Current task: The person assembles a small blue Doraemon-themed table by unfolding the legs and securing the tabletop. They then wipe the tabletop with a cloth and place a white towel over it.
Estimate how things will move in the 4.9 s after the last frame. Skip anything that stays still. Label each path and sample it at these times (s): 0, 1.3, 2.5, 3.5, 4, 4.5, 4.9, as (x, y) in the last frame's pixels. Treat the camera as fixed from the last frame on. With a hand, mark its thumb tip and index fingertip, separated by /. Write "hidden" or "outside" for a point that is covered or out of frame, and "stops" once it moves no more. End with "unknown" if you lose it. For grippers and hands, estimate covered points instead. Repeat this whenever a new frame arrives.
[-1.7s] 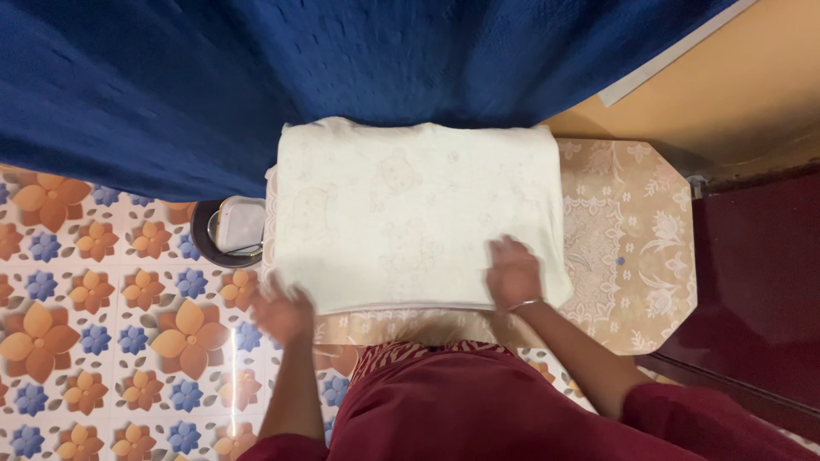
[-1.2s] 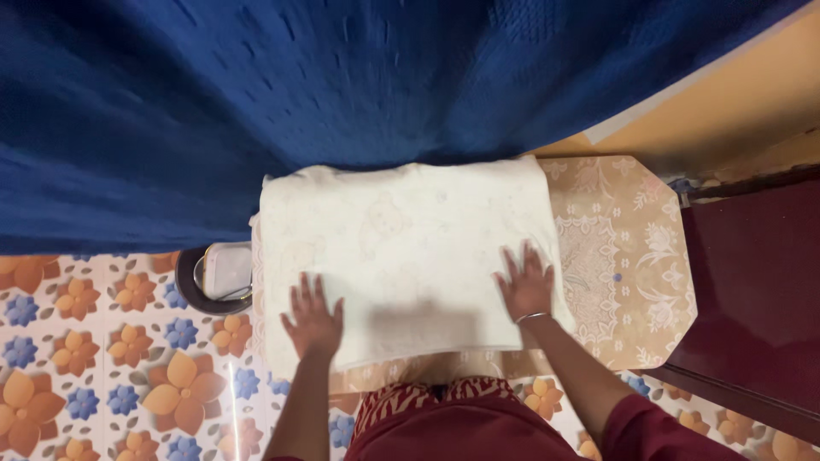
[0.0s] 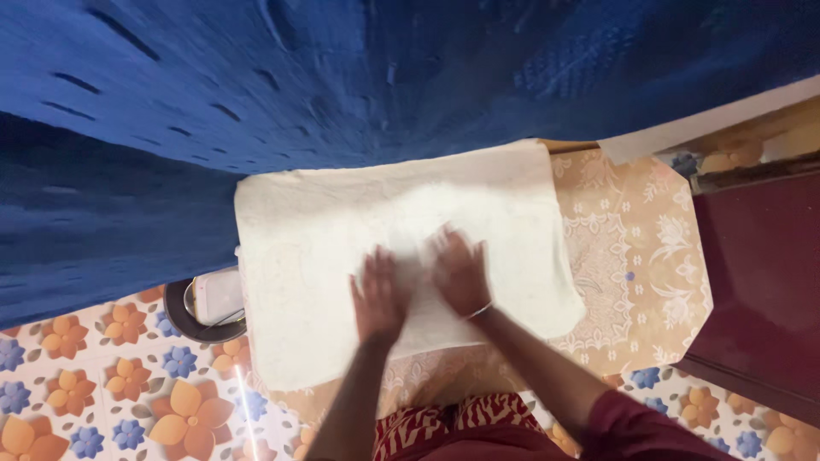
white towel: (404, 262) (436, 264) (440, 263) (425, 274) (423, 273) (440, 247) (440, 247)
left hand: (410, 284)/(386, 253) (581, 353)/(580, 310) (514, 337)/(500, 287) (483, 250)/(440, 185) (473, 235)/(447, 196) (396, 269)/(363, 241) (450, 348)/(428, 313)
right hand: (430, 271)/(433, 239) (656, 326)/(663, 317) (610, 222)/(627, 207) (558, 152)/(558, 154) (518, 190)/(534, 167) (620, 281)/(652, 260) (543, 339)/(542, 319)

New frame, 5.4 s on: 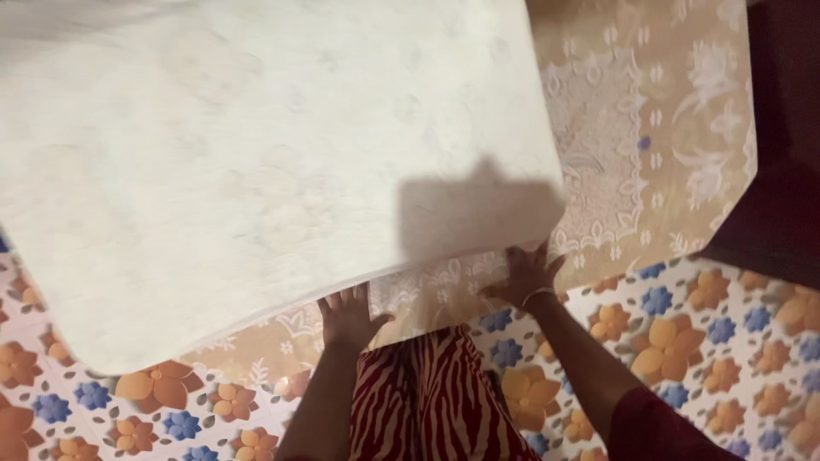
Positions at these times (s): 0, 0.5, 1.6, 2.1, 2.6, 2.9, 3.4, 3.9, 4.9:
left hand: (393, 317)/(359, 277) (434, 314)/(414, 257) (714, 145)/(724, 57) (734, 125)/(727, 49) (678, 152)/(663, 67) (322, 274)/(76, 202) unknown
right hand: (483, 296)/(511, 244) (563, 270)/(612, 219) (741, 146)/(786, 141) (691, 124)/(758, 106) outside/(723, 37) (611, 151)/outside unknown

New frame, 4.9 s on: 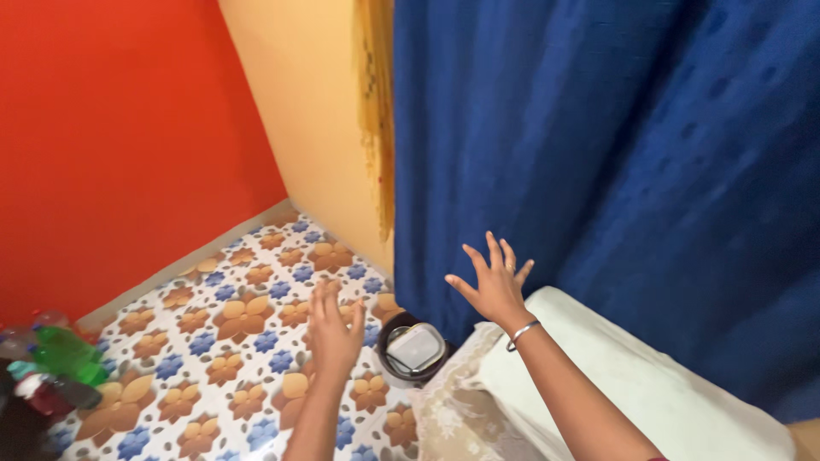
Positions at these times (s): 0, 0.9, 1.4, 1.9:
left hand: (360, 303)/(337, 282) (389, 309)/(372, 292) (414, 330)/(401, 319) (420, 352)/(410, 346)
right hand: (448, 280)/(466, 248) (437, 290)/(450, 266) (428, 318)/(436, 297) (437, 363)/(444, 350)

